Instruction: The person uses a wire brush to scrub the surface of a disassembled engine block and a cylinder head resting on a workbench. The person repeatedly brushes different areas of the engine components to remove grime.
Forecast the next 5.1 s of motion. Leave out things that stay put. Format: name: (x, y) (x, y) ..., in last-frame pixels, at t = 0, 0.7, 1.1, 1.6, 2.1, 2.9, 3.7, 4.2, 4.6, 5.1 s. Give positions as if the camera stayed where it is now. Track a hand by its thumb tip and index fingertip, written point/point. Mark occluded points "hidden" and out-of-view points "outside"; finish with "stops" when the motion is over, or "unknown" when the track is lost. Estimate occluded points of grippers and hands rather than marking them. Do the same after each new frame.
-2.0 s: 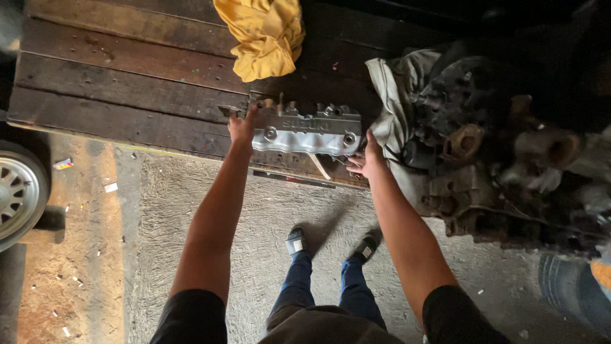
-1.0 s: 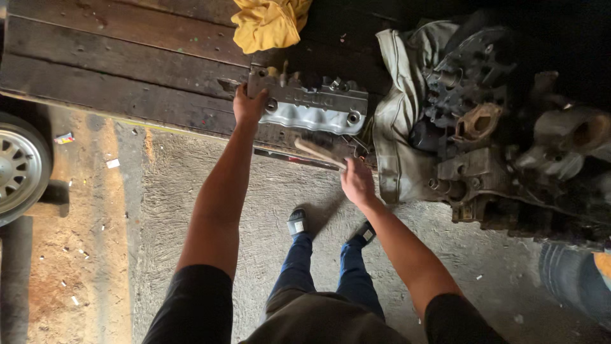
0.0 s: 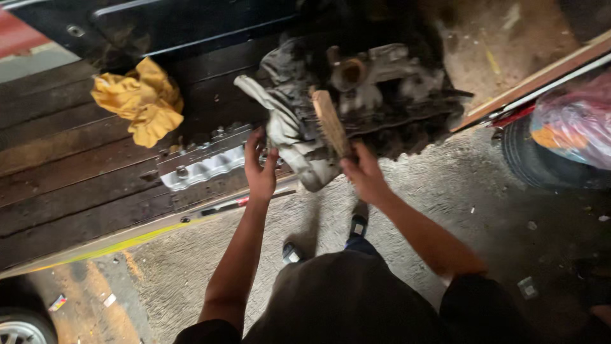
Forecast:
wooden-handled wire brush: (332, 128) (404, 106) (394, 117) (399, 107) (398, 115) (393, 120) (428, 124) (418, 130) (395, 123) (381, 114)
left hand: (275, 150)/(260, 132) (342, 140)/(327, 118) (347, 142)/(330, 113) (349, 138)/(336, 109) (350, 133)/(333, 102) (342, 131)/(339, 104) (336, 126)/(336, 98) (337, 133)/(328, 105) (344, 129)/(324, 117) (346, 146)/(321, 123)
right hand: (344, 161)/(344, 146) (435, 125)/(435, 106) (422, 130)/(417, 122) (432, 125)/(432, 117) (428, 138)/(423, 122) (418, 140)/(414, 127) (454, 142)/(454, 127) (458, 136)/(449, 121) (441, 125)/(435, 117) (428, 111)/(417, 100)

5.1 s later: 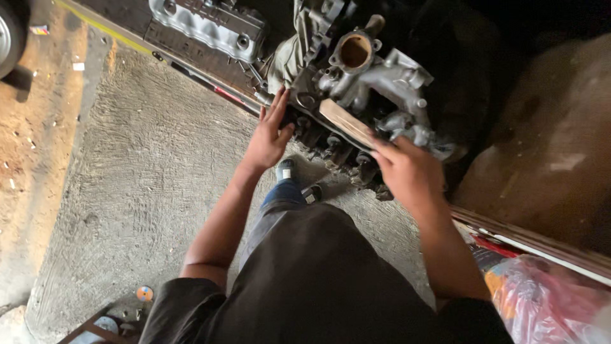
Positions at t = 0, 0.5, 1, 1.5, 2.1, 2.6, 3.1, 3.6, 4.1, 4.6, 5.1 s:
wooden-handled wire brush: (351, 126) (349, 127) (347, 128) (353, 133) (352, 128) (360, 119) (349, 111) (355, 125) (334, 115) (366, 102) (368, 107)
left hand: (291, 128)/(285, 88) (277, 128)/(288, 89) (275, 128)/(285, 88) (286, 131)/(279, 93) (284, 135)/(276, 92) (274, 134)/(267, 96) (260, 136)/(257, 109) (264, 143)/(256, 111) (281, 131)/(270, 90) (281, 127)/(275, 86) (281, 128)/(275, 86)
right hand: (374, 157)/(374, 138) (376, 149)/(368, 135) (370, 151)/(370, 143) (379, 156)/(375, 137) (376, 153)/(371, 132) (383, 146)/(379, 127) (379, 136)/(372, 117) (386, 142)/(382, 131) (364, 138)/(355, 120) (389, 130)/(385, 109) (395, 130)/(389, 107)

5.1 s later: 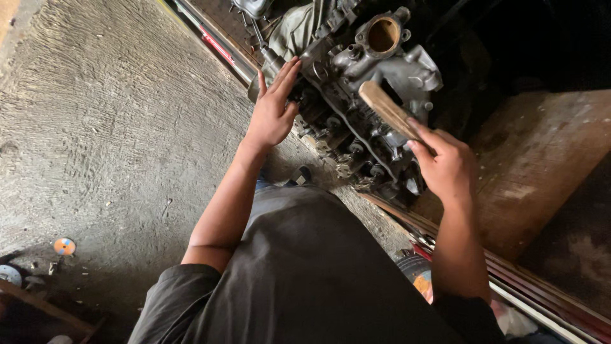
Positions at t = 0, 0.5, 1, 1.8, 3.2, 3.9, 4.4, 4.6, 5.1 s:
wooden-handled wire brush: (390, 112) (404, 101) (398, 97) (406, 108) (348, 122) (350, 117) (375, 118) (356, 108) (379, 121)
left hand: (291, 107)/(297, 58) (291, 108)/(297, 59) (291, 108)/(296, 60) (296, 115)/(300, 68) (305, 99)/(296, 64) stops
right hand: (411, 141)/(413, 118) (430, 126)/(431, 105) (430, 115)/(430, 105) (427, 138)/(430, 125) (373, 158)/(361, 124) (372, 152)/(366, 121) (399, 152)/(401, 121) (376, 143)/(375, 112) (396, 154)/(400, 123)

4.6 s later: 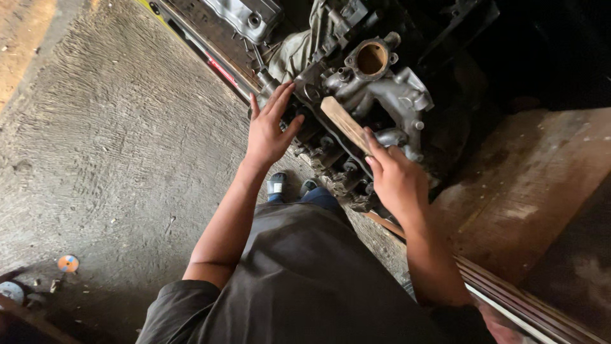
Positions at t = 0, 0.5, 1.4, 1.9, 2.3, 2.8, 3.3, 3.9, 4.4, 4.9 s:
wooden-handled wire brush: (348, 127) (371, 140) (343, 131) (379, 138) (353, 145) (351, 133) (353, 136) (354, 125) (370, 146) (350, 138)
right hand: (369, 160)/(366, 131) (387, 172)/(390, 142) (364, 162)/(362, 137) (392, 170)/(395, 146) (372, 176)/(372, 150) (373, 165)/(373, 139) (376, 164)/(375, 139) (372, 155)/(372, 127) (389, 174)/(389, 148) (365, 169)/(368, 144)

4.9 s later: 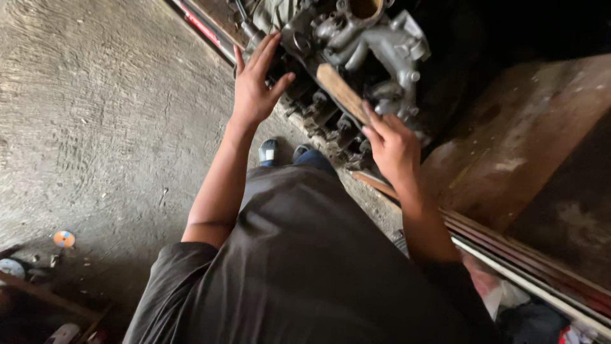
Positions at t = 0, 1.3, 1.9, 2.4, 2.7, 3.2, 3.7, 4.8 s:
wooden-handled wire brush: (345, 95) (357, 108) (365, 113) (355, 111) (374, 135) (376, 110) (376, 128) (387, 130)
left hand: (293, 77)/(276, 32) (292, 85)/(276, 38) (292, 87)/(280, 45) (293, 89)/(276, 45) (290, 86)/(274, 42) (286, 82)/(274, 36) (284, 89)/(277, 45) (280, 87)/(278, 41)
right hand: (362, 128)/(364, 99) (375, 138)/(379, 110) (381, 142)/(389, 116) (375, 140)/(379, 117) (392, 161)/(394, 139) (389, 145)/(395, 122) (397, 157)/(398, 135) (400, 155)/(407, 130)

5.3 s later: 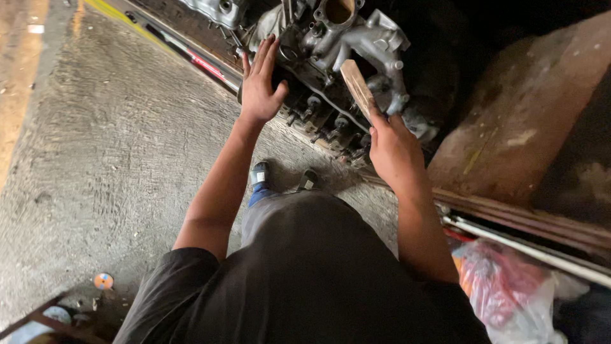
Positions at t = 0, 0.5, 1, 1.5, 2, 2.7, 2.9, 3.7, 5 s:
wooden-handled wire brush: (361, 93) (355, 87) (343, 99) (354, 95) (362, 102) (363, 104) (360, 103) (343, 115) (360, 104)
left hand: (283, 83)/(274, 37) (283, 80)/(271, 36) (286, 81)/(273, 34) (292, 82)/(281, 33) (209, 130)/(203, 123) (285, 49)/(288, 31) (289, 57)/(292, 29) (309, 79)/(307, 31) (307, 68)/(305, 30)
right hand: (371, 128)/(370, 99) (347, 121)/(361, 97) (343, 131)/(347, 115) (347, 127)/(359, 110) (360, 143)/(371, 123) (358, 138)/(366, 116) (357, 147)/(364, 129) (332, 149)/(348, 131) (355, 141)/(368, 116)

